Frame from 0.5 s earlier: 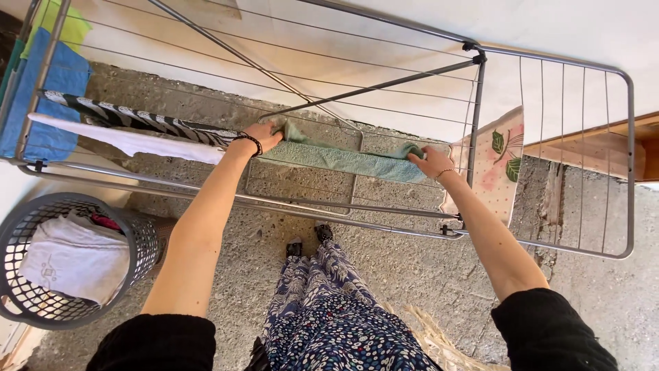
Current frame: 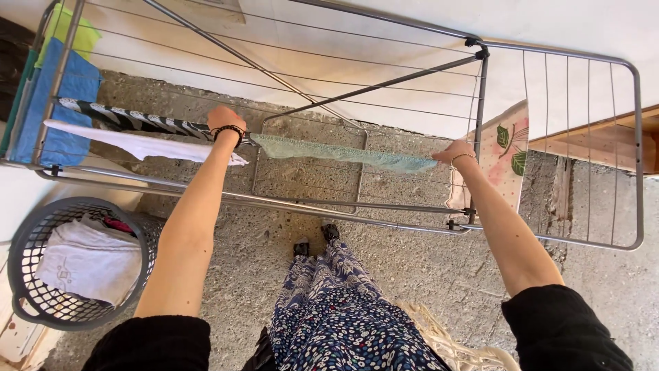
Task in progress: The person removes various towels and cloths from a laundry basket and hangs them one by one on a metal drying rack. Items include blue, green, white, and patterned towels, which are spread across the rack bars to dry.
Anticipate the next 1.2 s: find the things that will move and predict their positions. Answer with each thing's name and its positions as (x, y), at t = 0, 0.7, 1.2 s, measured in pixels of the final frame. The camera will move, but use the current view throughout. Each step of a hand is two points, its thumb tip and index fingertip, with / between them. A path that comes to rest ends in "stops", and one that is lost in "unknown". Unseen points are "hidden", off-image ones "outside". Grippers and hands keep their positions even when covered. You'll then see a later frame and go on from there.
left hand: (240, 121)/(241, 123) (269, 127)/(270, 123) (265, 135)/(266, 132)
right hand: (429, 157)/(442, 158) (424, 153)/(427, 151) (426, 161)/(425, 157)

